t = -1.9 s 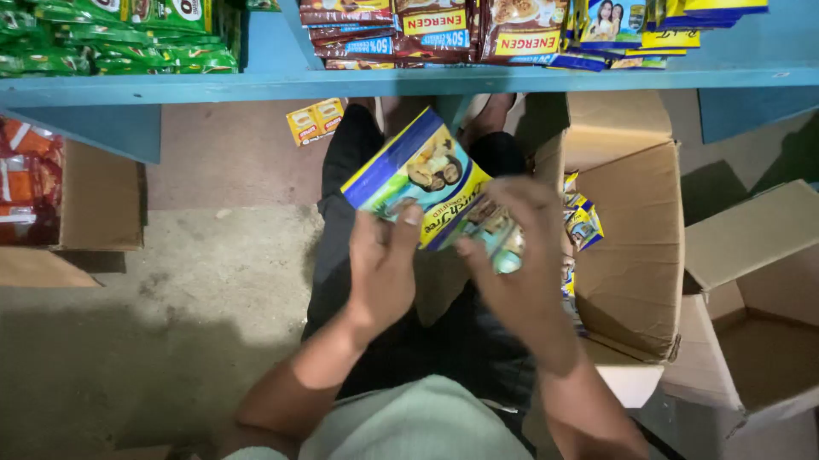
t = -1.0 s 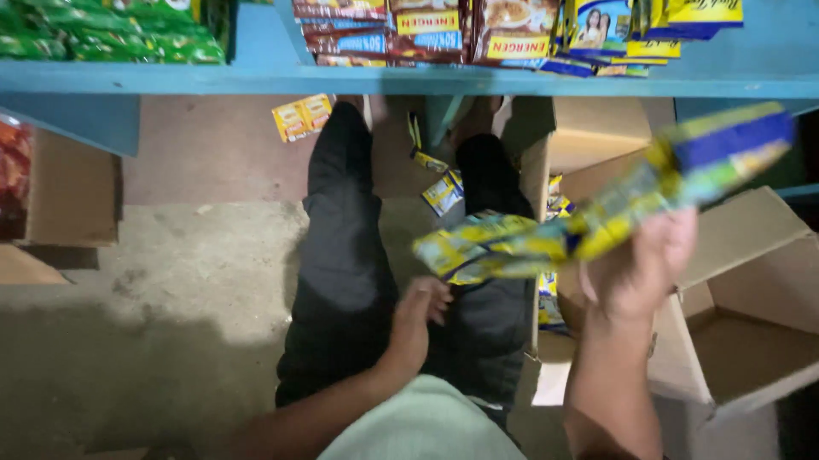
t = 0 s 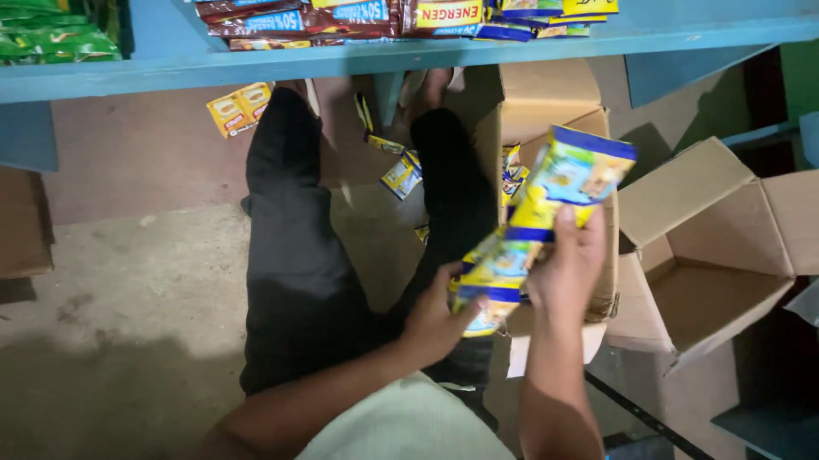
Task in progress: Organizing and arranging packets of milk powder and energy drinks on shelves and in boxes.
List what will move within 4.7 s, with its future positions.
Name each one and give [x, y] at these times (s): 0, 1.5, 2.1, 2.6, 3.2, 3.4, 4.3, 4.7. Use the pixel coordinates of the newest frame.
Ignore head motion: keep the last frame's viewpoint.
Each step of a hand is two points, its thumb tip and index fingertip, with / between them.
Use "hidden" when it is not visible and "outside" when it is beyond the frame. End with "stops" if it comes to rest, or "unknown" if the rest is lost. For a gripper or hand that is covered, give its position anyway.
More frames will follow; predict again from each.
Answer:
yellow Birch Tree milk sachet strip: [531, 230] [480, 250] [484, 257] [485, 252] [487, 241] [494, 206] outside outside
left hand: [485, 307]/[468, 268] [470, 249]/[453, 228] [478, 224]/[466, 206] [464, 213]/[462, 190] [457, 197]/[454, 180] [460, 158]/[457, 140] outside outside
right hand: [568, 207]/[576, 184] [496, 263]/[516, 232] [476, 309]/[488, 288] [495, 308]/[490, 286] [501, 307]/[519, 272] [513, 282]/[518, 261] outside outside

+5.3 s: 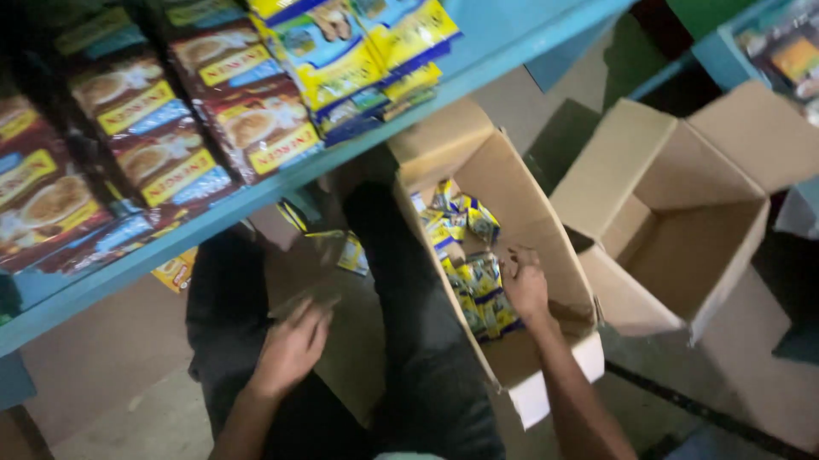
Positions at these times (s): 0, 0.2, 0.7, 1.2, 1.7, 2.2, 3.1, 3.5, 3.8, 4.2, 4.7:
yellow Birch Tree milk sachet strip: [479, 276] [479, 276] [481, 276] [469, 268] [416, 327] [399, 398] [412, 352] [371, 431] [377, 425] [357, 335] [354, 157]
left hand: [327, 320]/[332, 297] [340, 352]/[347, 334] [345, 334]/[337, 321] [365, 325]/[365, 295] [405, 336]/[396, 306] [399, 344]/[405, 333] [389, 353]/[374, 325] [319, 332]/[373, 331] [366, 366]/[394, 366] [335, 302]/[345, 282] unknown
right hand: [512, 257]/[514, 241] [494, 274]/[502, 263] [451, 298]/[453, 296] [492, 253]/[491, 249] [467, 262]/[461, 267] [427, 306]/[429, 288] [447, 314]/[443, 299] [381, 456]/[353, 458] outside [414, 369]/[419, 321] [414, 366]/[413, 335]

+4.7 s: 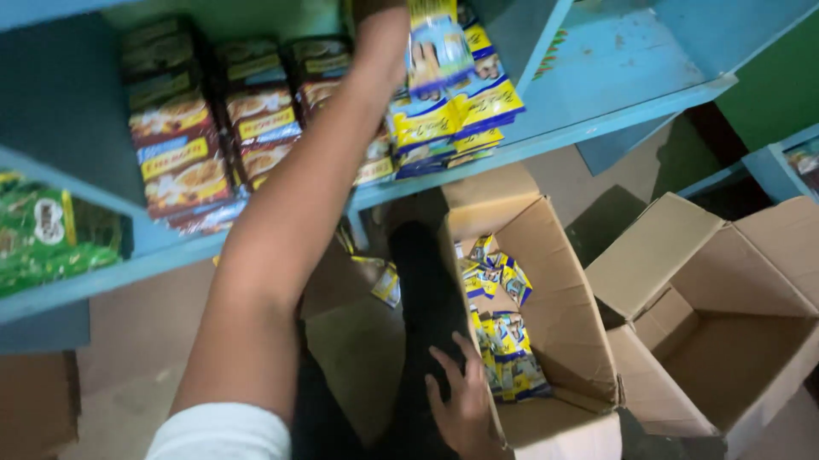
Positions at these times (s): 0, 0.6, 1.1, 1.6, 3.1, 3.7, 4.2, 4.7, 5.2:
yellow Birch Tree milk sachet strip: [420, 183] [444, 32] hidden hidden hidden hidden hidden hidden hidden
yellow Birch Tree milk sachet strip: [507, 339] [507, 339] [507, 339] [502, 320] [420, 337] [365, 412] [360, 403] [418, 362] [439, 360]
right hand: [431, 379]/[435, 347] [434, 371]/[437, 344] [501, 297]/[499, 292] [470, 335]/[478, 318] [533, 300]/[539, 279] [473, 340]/[473, 305] [430, 364]/[473, 317] [512, 343]/[507, 334] [531, 340]/[510, 330]

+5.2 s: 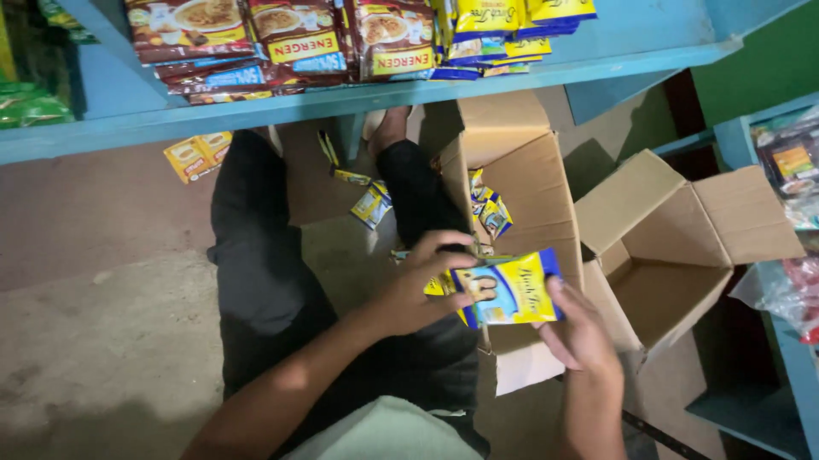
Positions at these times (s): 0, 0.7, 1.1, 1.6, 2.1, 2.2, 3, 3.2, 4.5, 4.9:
yellow Birch Tree milk sachet strip: [493, 289] [528, 269] [605, 288] [596, 265] [600, 272] [608, 280] [423, 336] [421, 332] [438, 306] [433, 297]
left hand: [468, 296]/[468, 266] [501, 271]/[498, 217] [470, 295]/[476, 260] [453, 291]/[438, 280] [452, 263]/[439, 258] [438, 262]/[423, 259] [426, 291]/[440, 297] [429, 299]/[423, 275] [425, 248]/[418, 237] [422, 208]/[415, 201]
right hand: [561, 281]/[535, 272] [573, 268]/[567, 246] [761, 263]/[731, 224] [807, 222]/[760, 195] [779, 291]/[750, 263] [782, 299]/[754, 270] [423, 433]/[387, 408] [440, 434]/[418, 376] [435, 288]/[447, 252] [423, 302]/[435, 273]

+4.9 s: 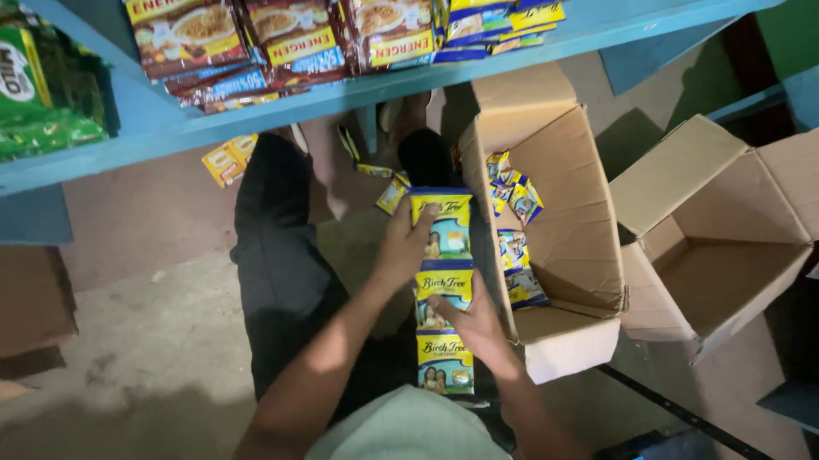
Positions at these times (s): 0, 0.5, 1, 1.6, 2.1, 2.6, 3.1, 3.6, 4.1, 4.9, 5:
yellow Birch Tree milk sachet strip: [443, 294] [446, 291] [428, 280] [423, 237] [463, 116] outside outside outside outside stops
yellow Birch Tree milk sachet strip: hidden hidden hidden hidden hidden [552, 282] [552, 282] [552, 282] [552, 282] [528, 269] [535, 251]
left hand: [427, 206]/[422, 200] [434, 235]/[433, 219] [409, 231]/[398, 215] [397, 183]/[378, 156] [412, 36]/[402, 7] outside outside outside unknown
right hand: [432, 298]/[444, 270] [436, 293]/[468, 243] [426, 300]/[453, 252] [442, 305]/[437, 290] [496, 222]/[495, 197] [587, 62]/[604, 20] [537, 46]/outside [565, 130]/[600, 84] [531, 269]/[540, 253] [502, 283]/[509, 271] [514, 264]/[521, 257]

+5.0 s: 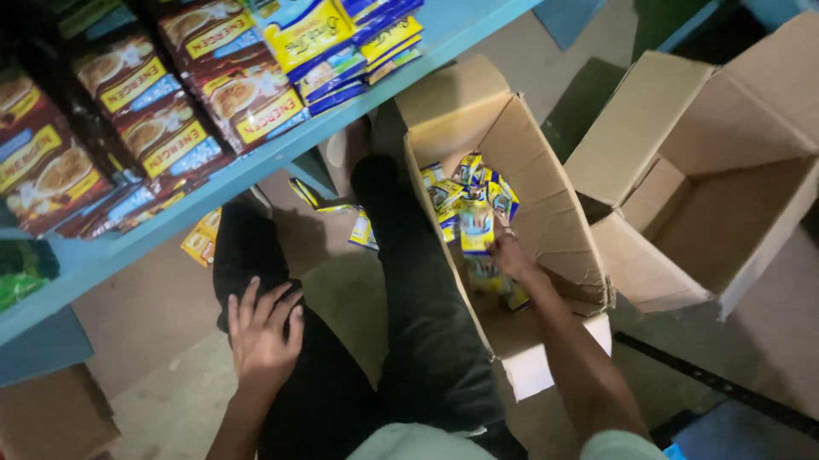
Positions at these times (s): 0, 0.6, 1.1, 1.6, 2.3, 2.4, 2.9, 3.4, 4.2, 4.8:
yellow Birch Tree milk sachet strip: [481, 249] [205, 415] outside [176, 393] [176, 399] [177, 398] [220, 386] [175, 423] [362, 330] [367, 345]
left hand: [297, 311]/[298, 292] [374, 319]/[345, 262] [291, 349]/[271, 324] [223, 382]/[200, 367] [228, 398]/[222, 369] [231, 400]/[222, 370] [240, 386]/[218, 378] [242, 443]/[206, 432] [429, 288]/[405, 254] [380, 361]/[367, 332]
right hand: [486, 252]/[492, 242] [411, 261]/[399, 243] [230, 308]/[222, 285] [256, 374]/[224, 332] [385, 339]/[356, 307] [386, 336]/[357, 304] [374, 350]/[360, 306] [348, 344]/[329, 303] [485, 269]/[463, 250] [405, 345]/[394, 326]

